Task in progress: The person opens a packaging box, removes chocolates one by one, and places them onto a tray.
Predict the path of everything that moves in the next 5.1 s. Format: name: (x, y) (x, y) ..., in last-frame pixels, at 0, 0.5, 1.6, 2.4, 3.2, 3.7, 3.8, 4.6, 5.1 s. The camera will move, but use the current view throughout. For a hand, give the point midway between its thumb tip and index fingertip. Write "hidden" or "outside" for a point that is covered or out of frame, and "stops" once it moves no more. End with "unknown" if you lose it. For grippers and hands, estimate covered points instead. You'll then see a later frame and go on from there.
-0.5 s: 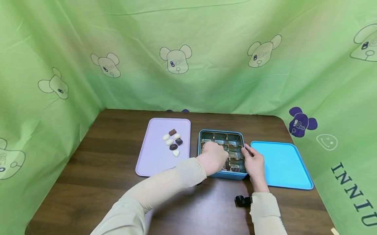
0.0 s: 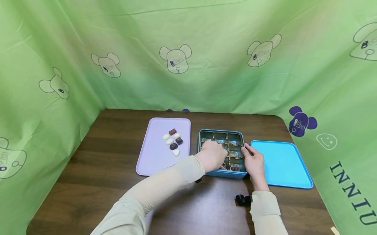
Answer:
pink tongs: (223, 165) (222, 165) (221, 162) (217, 152) (194, 136) (176, 134) (173, 134) (158, 141) (158, 144)
brown rectangular chocolate: hidden hidden (224, 164) (222, 154) (201, 136) (183, 135) (180, 134) (162, 143) (162, 145)
left hand: (230, 159) (230, 160) (226, 157) (220, 147) (197, 136) (181, 135) (178, 135) (163, 141) (162, 143)

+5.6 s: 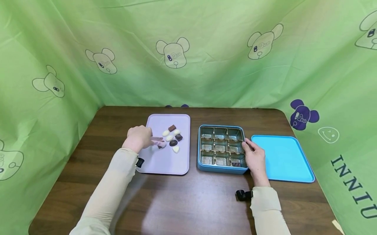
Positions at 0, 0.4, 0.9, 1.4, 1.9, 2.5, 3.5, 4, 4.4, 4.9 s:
pink tongs: (156, 140) (167, 130) (221, 145) (233, 159) (239, 164) hidden (228, 149) (197, 138) (175, 141) (162, 146)
dark square chocolate: (236, 164) (236, 164) (236, 164) hidden hidden hidden (234, 151) (203, 140) (181, 141) (166, 148)
left hand: (163, 140) (178, 132) (225, 145) (237, 154) (247, 157) (249, 157) (228, 146) (198, 138) (178, 140) (166, 144)

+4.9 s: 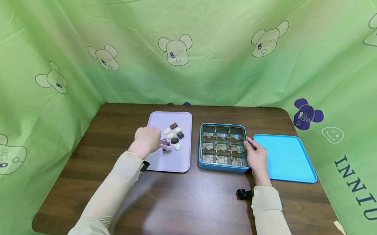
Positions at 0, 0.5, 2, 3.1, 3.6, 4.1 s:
pink tongs: (164, 144) (164, 145) (140, 121) (138, 134) stops
left hand: (168, 142) (167, 143) (147, 124) (144, 141) (144, 141) unknown

